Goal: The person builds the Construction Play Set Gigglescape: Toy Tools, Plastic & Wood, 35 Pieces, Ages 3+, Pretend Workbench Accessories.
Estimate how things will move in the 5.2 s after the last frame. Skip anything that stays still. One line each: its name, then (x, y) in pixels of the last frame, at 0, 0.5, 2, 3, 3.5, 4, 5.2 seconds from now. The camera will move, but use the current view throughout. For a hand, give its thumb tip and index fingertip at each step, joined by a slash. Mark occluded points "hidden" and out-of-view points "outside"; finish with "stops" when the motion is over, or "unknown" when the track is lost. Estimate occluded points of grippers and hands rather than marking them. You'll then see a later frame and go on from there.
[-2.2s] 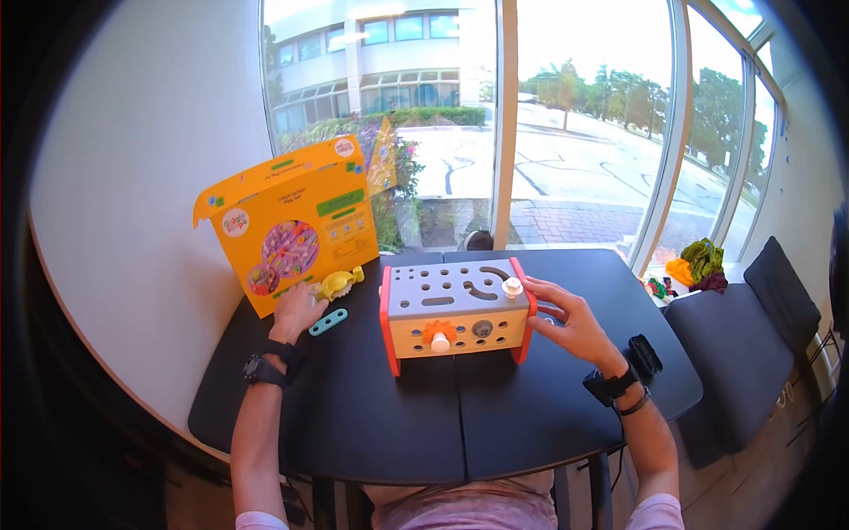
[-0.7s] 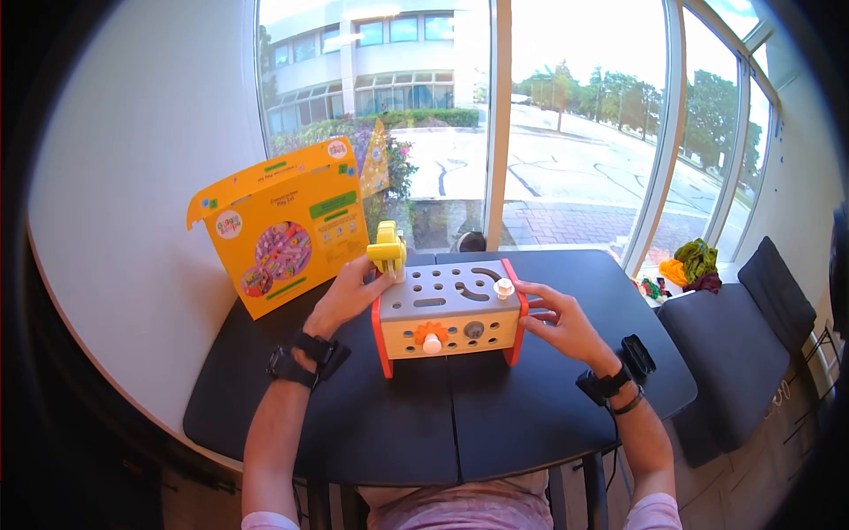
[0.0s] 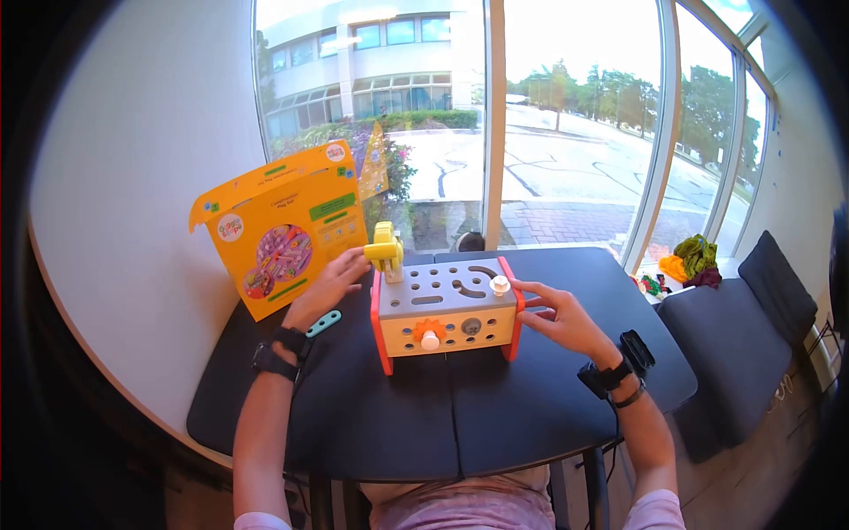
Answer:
teal three-hole strip: (324, 323) (324, 322) (399, 304) (401, 298) (400, 300) (399, 300) (419, 295)
left hand: (367, 266)/(372, 259) (318, 337)/(310, 320) (375, 308)/(387, 292) (376, 302)/(384, 283) (370, 305)/(375, 294) (370, 302)/(374, 293) (389, 393)/(416, 354)
right hand: (520, 316)/(512, 282) (520, 316)/(513, 282) (439, 332)/(426, 310) (438, 333)/(427, 305) (436, 340)/(424, 307) (437, 338)/(424, 304) (513, 287)/(504, 271)

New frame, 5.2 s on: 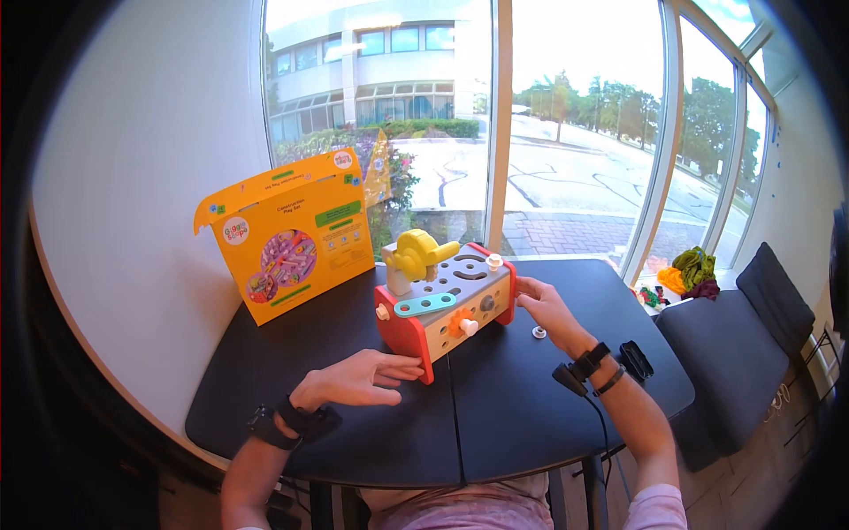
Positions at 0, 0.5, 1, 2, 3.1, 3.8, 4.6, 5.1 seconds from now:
small gray toy nut: (539, 333) (539, 333) (539, 333) (539, 333) (539, 333) (469, 352) (459, 356) (459, 356)
gray toy wrench: (574, 327) (574, 327) (574, 327) (574, 327) (574, 327) (574, 327) (565, 328) (542, 349)
left hand: (395, 400)/(421, 362) (405, 399)/(431, 361) (408, 360)/(414, 338) (406, 314)/(411, 305) (389, 328)/(391, 315) (415, 395)/(414, 388) (412, 391)/(416, 370) (412, 390)/(418, 367)
right hand: (517, 298)/(508, 281) (508, 290)/(501, 273) (535, 286)/(530, 272) (474, 314)/(450, 299) (556, 324)/(547, 320) (486, 366)/(469, 354) (560, 336)/(553, 325) (532, 353)/(526, 346)

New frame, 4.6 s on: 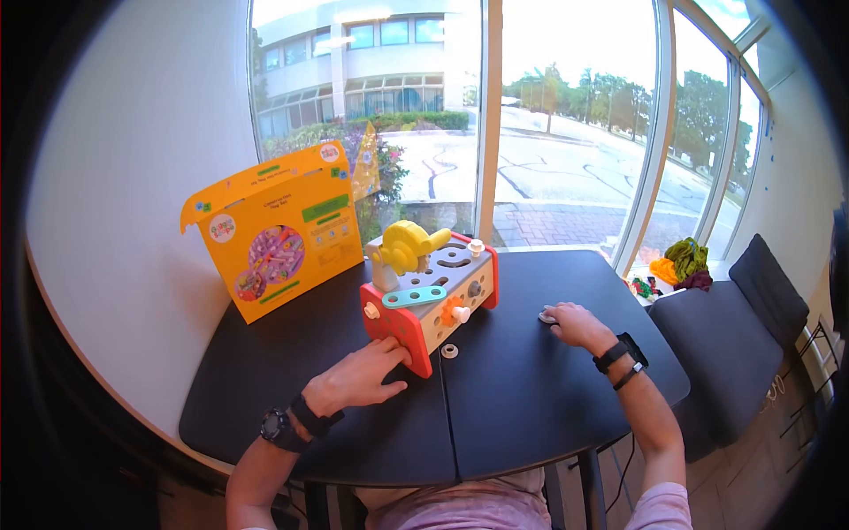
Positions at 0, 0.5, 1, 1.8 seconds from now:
gray toy wrench: (557, 321) (534, 343) (536, 341) (470, 330)
right hand: (552, 328)/(545, 317) (524, 347)/(517, 339) (524, 345)/(525, 332) (496, 341)/(469, 331)

